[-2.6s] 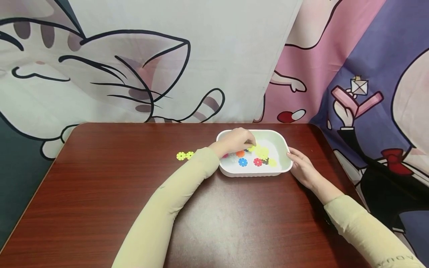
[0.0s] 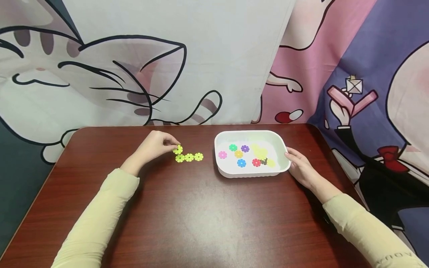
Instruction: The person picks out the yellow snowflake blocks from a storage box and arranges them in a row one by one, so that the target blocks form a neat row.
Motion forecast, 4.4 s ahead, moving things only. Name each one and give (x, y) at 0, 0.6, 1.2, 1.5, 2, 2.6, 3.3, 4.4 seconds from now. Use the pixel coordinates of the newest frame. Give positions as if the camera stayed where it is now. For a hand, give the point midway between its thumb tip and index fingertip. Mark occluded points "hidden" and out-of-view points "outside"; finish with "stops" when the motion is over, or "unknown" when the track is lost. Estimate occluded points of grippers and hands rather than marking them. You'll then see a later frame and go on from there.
yellow snowflake block: (178, 150) (170, 156) stops
left hand: (177, 146) (169, 153) (169, 156) (170, 156) (170, 154) (178, 146) (209, 135) (248, 139)

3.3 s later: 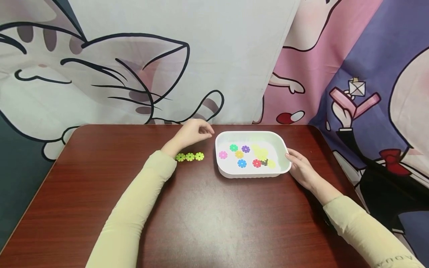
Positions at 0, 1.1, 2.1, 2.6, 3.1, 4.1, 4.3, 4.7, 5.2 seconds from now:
left hand: (211, 134) (250, 140) (271, 154) (274, 163) (273, 163) (273, 167) stops

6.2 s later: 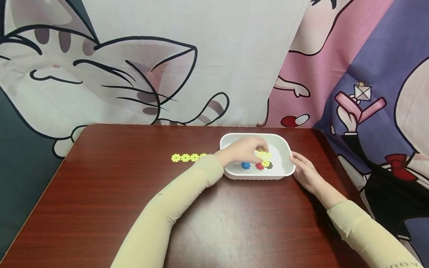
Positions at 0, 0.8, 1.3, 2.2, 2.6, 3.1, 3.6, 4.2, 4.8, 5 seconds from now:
yellow snowflake block: (265, 156) (236, 145) (211, 143) (176, 149) (167, 154) (166, 156) stops
left hand: (265, 157) (235, 146) (210, 144) (175, 151) (165, 155) (164, 157) (165, 158) (165, 156) (186, 143) (196, 139)

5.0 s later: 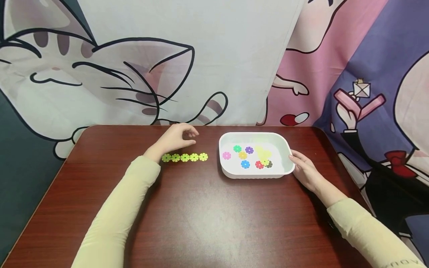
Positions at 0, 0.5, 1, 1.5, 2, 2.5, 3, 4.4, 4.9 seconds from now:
yellow snowflake block: (265, 162) (265, 162) (265, 162) (265, 162) (265, 162) (265, 161) (266, 161) (257, 148) (247, 142)
left hand: (195, 139) (219, 136) (243, 141) (257, 148) (265, 155) (266, 160) (266, 161) (258, 149) (248, 144)

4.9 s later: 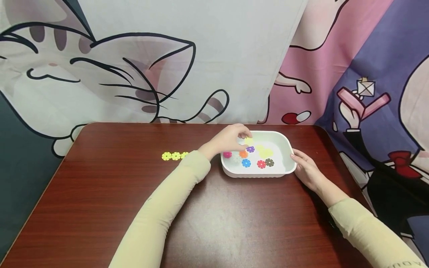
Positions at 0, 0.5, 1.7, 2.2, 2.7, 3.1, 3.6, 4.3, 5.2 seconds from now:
yellow snowflake block: (249, 141) (233, 137) (188, 143) (176, 147) (165, 150) (157, 153) (156, 156) stops
left hand: (249, 143) (233, 139) (187, 144) (175, 147) (162, 151) (155, 154) (153, 157) (155, 157) (164, 148)

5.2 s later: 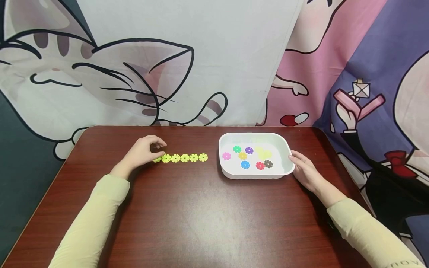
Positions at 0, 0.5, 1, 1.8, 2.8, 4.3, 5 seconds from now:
left hand: (163, 150) (177, 143) (197, 140) (239, 142) (264, 146) (261, 150) (259, 152)

